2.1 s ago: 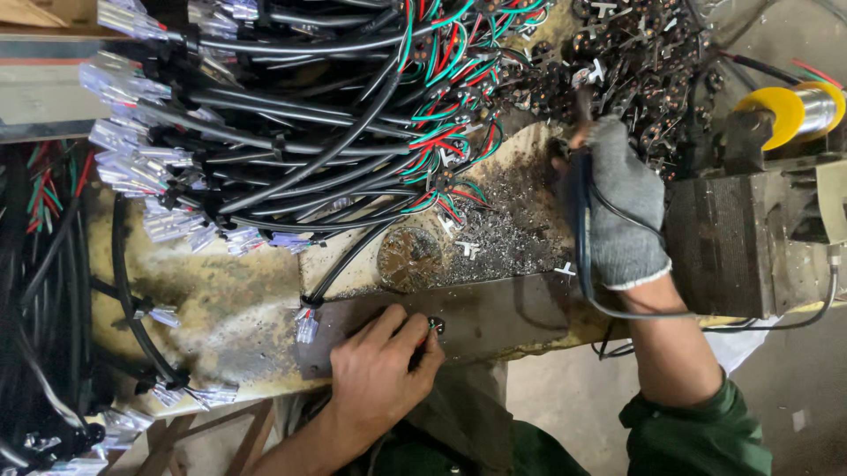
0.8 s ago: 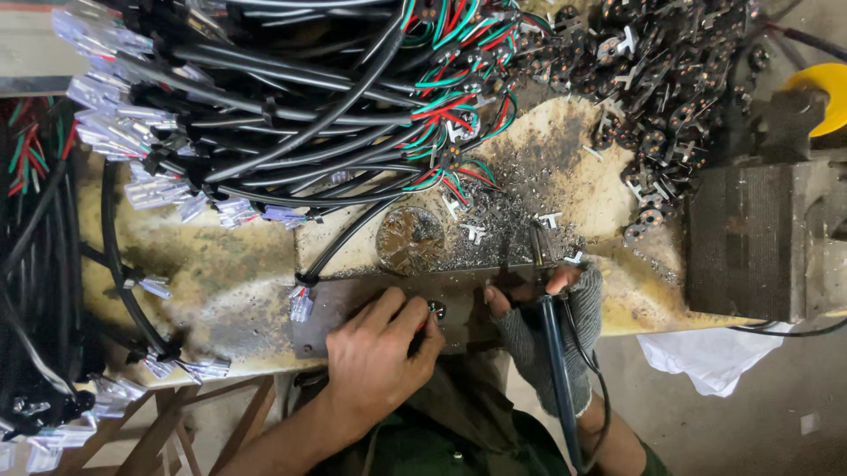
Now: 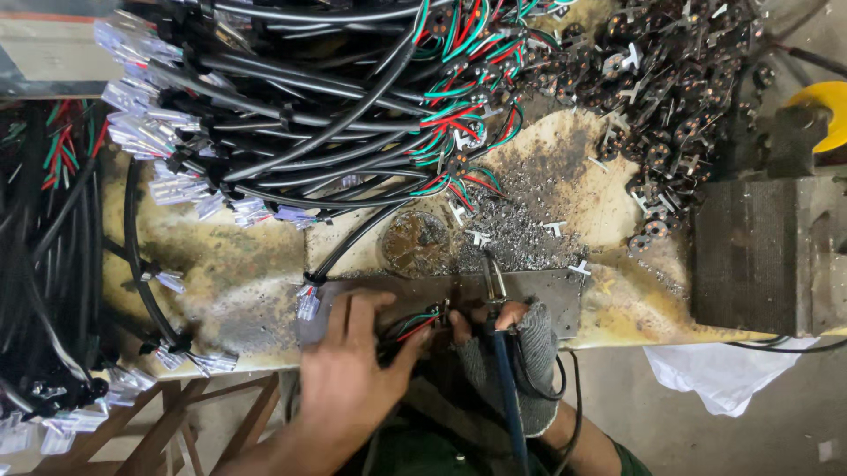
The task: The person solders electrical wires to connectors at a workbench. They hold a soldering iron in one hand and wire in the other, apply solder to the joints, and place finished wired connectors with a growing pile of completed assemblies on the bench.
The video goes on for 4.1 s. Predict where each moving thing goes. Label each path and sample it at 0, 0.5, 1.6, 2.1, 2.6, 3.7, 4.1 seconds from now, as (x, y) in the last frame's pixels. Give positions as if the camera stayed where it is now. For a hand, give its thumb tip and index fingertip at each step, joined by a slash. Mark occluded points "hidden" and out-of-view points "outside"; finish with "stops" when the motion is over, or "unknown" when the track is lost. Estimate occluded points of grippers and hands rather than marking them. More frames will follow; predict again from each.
blue-handled soldering iron: (506, 368) (528, 364) (532, 333) (547, 339) (534, 338) (522, 342) (494, 345)
black cable with clear plug: (381, 354) (330, 86) stops
black cable with clear plug: (134, 264) (134, 264) (410, 347) (405, 352) (404, 350) (397, 343) (371, 300)
left hand: (424, 330)/(397, 304) (327, 206)/(308, 120) (421, 357)/(414, 349) (453, 334)/(450, 327) (452, 337)/(436, 331) (431, 307)/(423, 298) (405, 272)/(389, 267)
right hand: (462, 318)/(497, 322) (492, 344)/(522, 326) (477, 293)/(518, 281) (467, 321)/(523, 294) (467, 317)/(512, 291) (460, 318)/(497, 303) (450, 316)/(477, 295)

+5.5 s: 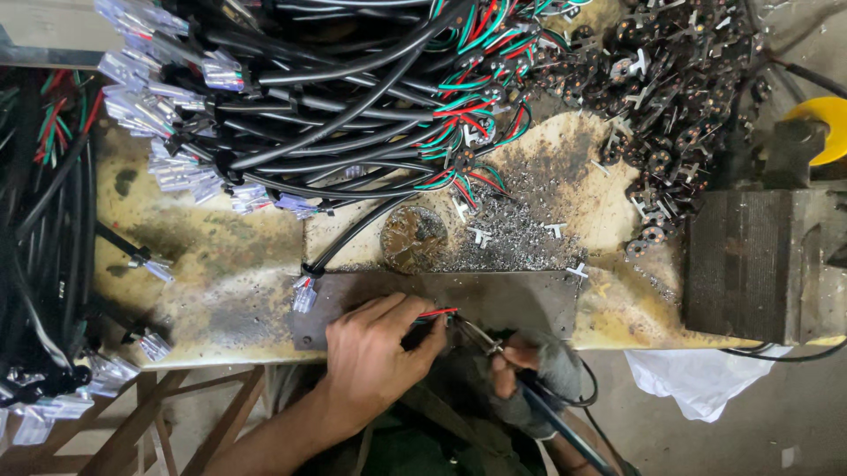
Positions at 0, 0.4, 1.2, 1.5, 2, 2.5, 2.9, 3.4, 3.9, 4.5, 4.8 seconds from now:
blue-handled soldering iron: (540, 403) (532, 410) (526, 416) (539, 409) (537, 416) (511, 406) (524, 379) (516, 362) (526, 363) (504, 351) (492, 356)
black cable with clear plug: (400, 344) (399, 347) (395, 345) (397, 346) (399, 348) (399, 349) (405, 349) (391, 345) (398, 353) (360, 300) (372, 323)
small round black contact plate: (451, 321) (451, 321) (451, 321) (451, 321) (451, 321) (451, 321) (451, 321) (454, 294) (468, 301) (411, 248) (432, 283)
left hand: (441, 321)/(429, 310) (440, 323)/(426, 312) (435, 321)/(421, 313) (438, 323)/(422, 314) (439, 323)/(424, 315) (440, 322)/(425, 314) (442, 328)/(428, 315) (436, 317)/(429, 299) (441, 327)/(437, 316) (387, 265)/(373, 276) (409, 294)/(394, 304)
right hand: (502, 360)/(508, 358) (498, 360)/(510, 352) (503, 365)/(501, 377) (504, 367)/(509, 360) (502, 359)/(511, 356) (470, 377)/(466, 363) (462, 342)/(496, 329) (457, 318)/(503, 309) (463, 320)/(507, 311) (443, 312)/(479, 304) (430, 324)/(466, 312)

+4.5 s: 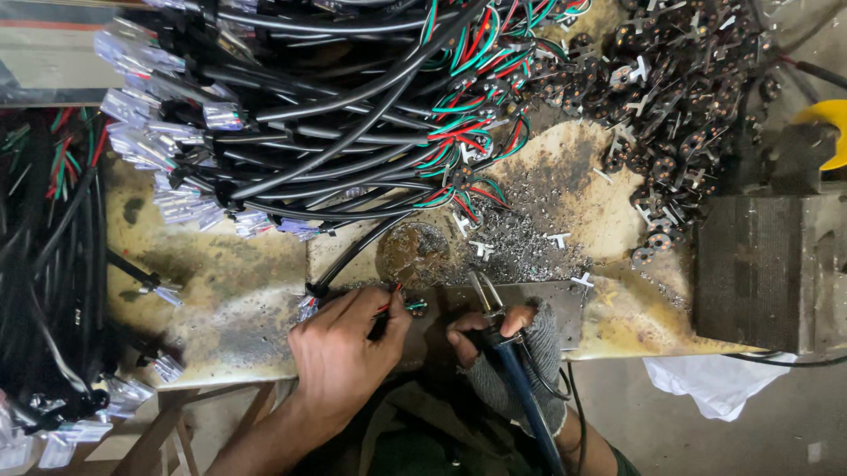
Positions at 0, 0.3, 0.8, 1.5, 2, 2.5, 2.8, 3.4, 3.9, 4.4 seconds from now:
blue-handled soldering iron: (516, 377) (504, 381) (498, 387) (518, 441) (515, 434) (530, 428) (535, 419) (521, 438) (538, 421) (627, 280)
black cable with clear plug: (371, 335) (382, 355) (383, 372) (393, 362) stops
small round black contact plate: (418, 307) (437, 336) (439, 351) (431, 334) (424, 333) (425, 333) (425, 332) (423, 334) (425, 332) (425, 340)
left hand: (396, 298)/(383, 309) (419, 325)/(405, 336) (433, 371)/(431, 366) (430, 346)/(411, 347) (422, 347)/(401, 346) (421, 345)/(398, 348) (420, 343)/(397, 349) (418, 344)/(397, 350) (422, 344)/(399, 349) (421, 353)/(398, 358)
right hand: (454, 337)/(490, 330) (441, 348)/(477, 337) (498, 329)/(481, 344) (483, 383)/(487, 382) (470, 384)/(474, 397) (487, 369)/(490, 370) (487, 381)/(499, 370) (490, 377)/(494, 386) (496, 366)/(502, 363) (596, 208)/(633, 213)

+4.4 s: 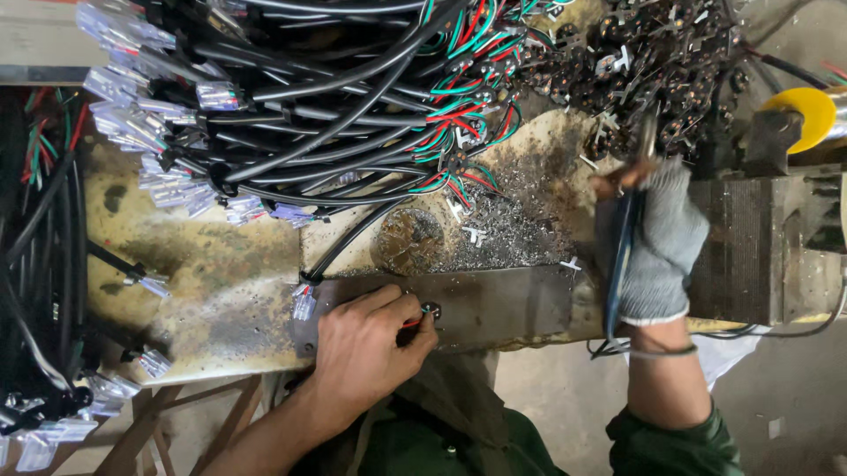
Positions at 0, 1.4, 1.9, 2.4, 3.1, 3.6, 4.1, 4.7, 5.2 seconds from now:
blue-handled soldering iron: (625, 245) (518, 349) (510, 343) (516, 346) (514, 352) (519, 359) (522, 362) (589, 347) (548, 344)
black cable with clear plug: (396, 341) (401, 338) (384, 345) (355, 78) stops
black cable with clear plug: hidden hidden hidden hidden hidden hidden hidden (412, 381) (412, 348)
small round black contact plate: (600, 189) (475, 303) (469, 297) (481, 296) (468, 303) (469, 305) (450, 304) stops
left hand: (431, 320)/(408, 326) (436, 316)/(416, 320) (431, 324)/(398, 297) (271, 231)/(243, 180) (158, 285)/(106, 263) (201, 323)/(119, 289) (96, 395)/outside (386, 406)/(391, 375) (452, 321)/(457, 301)
right hand: (596, 176)/(630, 180) (457, 315)/(499, 302) (455, 310)/(493, 300) (465, 303)/(505, 296) (460, 309)/(501, 302) (468, 315)/(511, 315) (474, 320)/(511, 313) (533, 309)/(572, 303) (480, 307)/(527, 293)

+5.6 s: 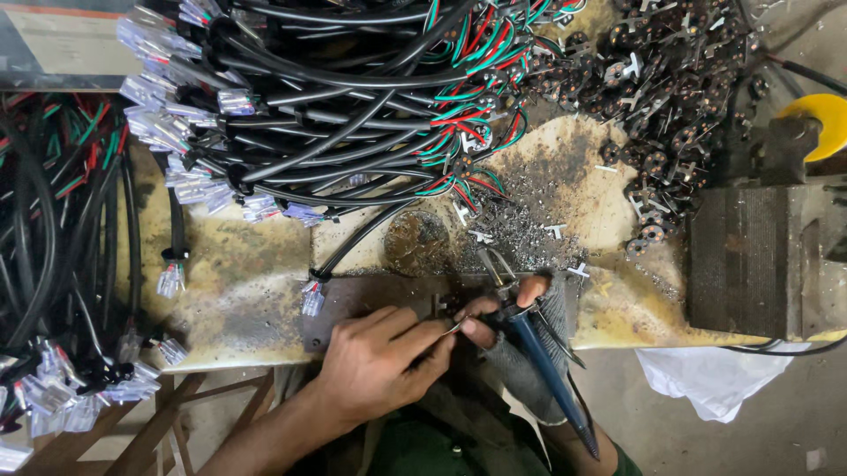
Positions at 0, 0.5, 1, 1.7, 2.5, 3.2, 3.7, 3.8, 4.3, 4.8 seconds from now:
blue-handled soldering iron: (532, 346) (534, 353) (522, 347) (512, 365) (533, 404) (518, 419) (526, 408) (535, 408) (527, 413) (503, 391)
black cable with clear plug: (397, 364) (392, 346) (383, 328) (390, 338) stops
left hand: (444, 347)/(436, 332) (443, 325)/(436, 317) (415, 296)/(406, 291) (432, 315)/(422, 310) (424, 312)/(404, 309) (426, 310)/(412, 302) stops
right hand: (462, 324)/(515, 298) (467, 321)/(518, 302) (459, 315)/(495, 302) (458, 334)/(496, 309) (487, 351)/(496, 347) (497, 359)/(499, 364) (490, 363)/(501, 361) (497, 355)/(502, 353) (491, 356)/(499, 360) (466, 358)/(477, 347)

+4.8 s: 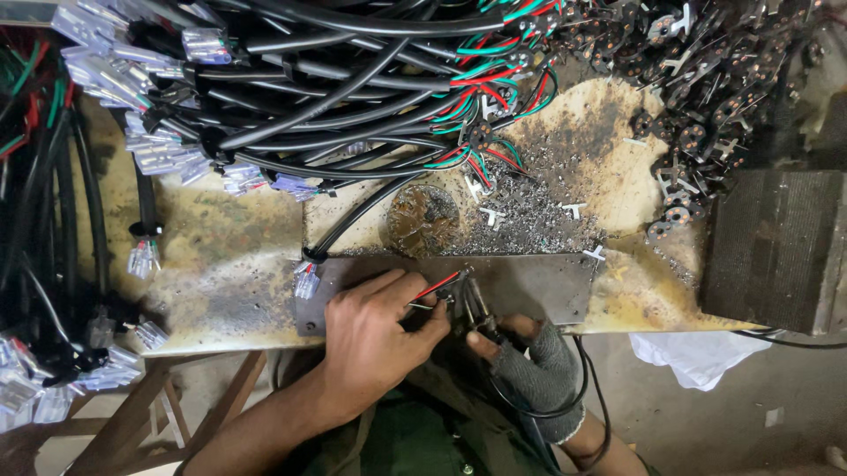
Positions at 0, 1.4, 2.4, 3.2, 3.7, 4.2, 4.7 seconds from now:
blue-handled soldering iron: (513, 383) (514, 392) (530, 377) (547, 356) stops
black cable with clear plug: (400, 325) (409, 327) (401, 335) (420, 349) stops
left hand: (440, 302)/(423, 296) (451, 303)/(432, 301) (443, 319)/(434, 303) (464, 312)/(462, 297) (466, 316)/(466, 302) (454, 310)/(451, 304) (463, 320)/(460, 306)
right hand: (475, 347)/(487, 335) (472, 359)/(483, 342) (466, 319)/(523, 315) (481, 305)/(533, 297) (486, 304)/(536, 293) (474, 304)/(521, 294) (478, 304)/(521, 294)

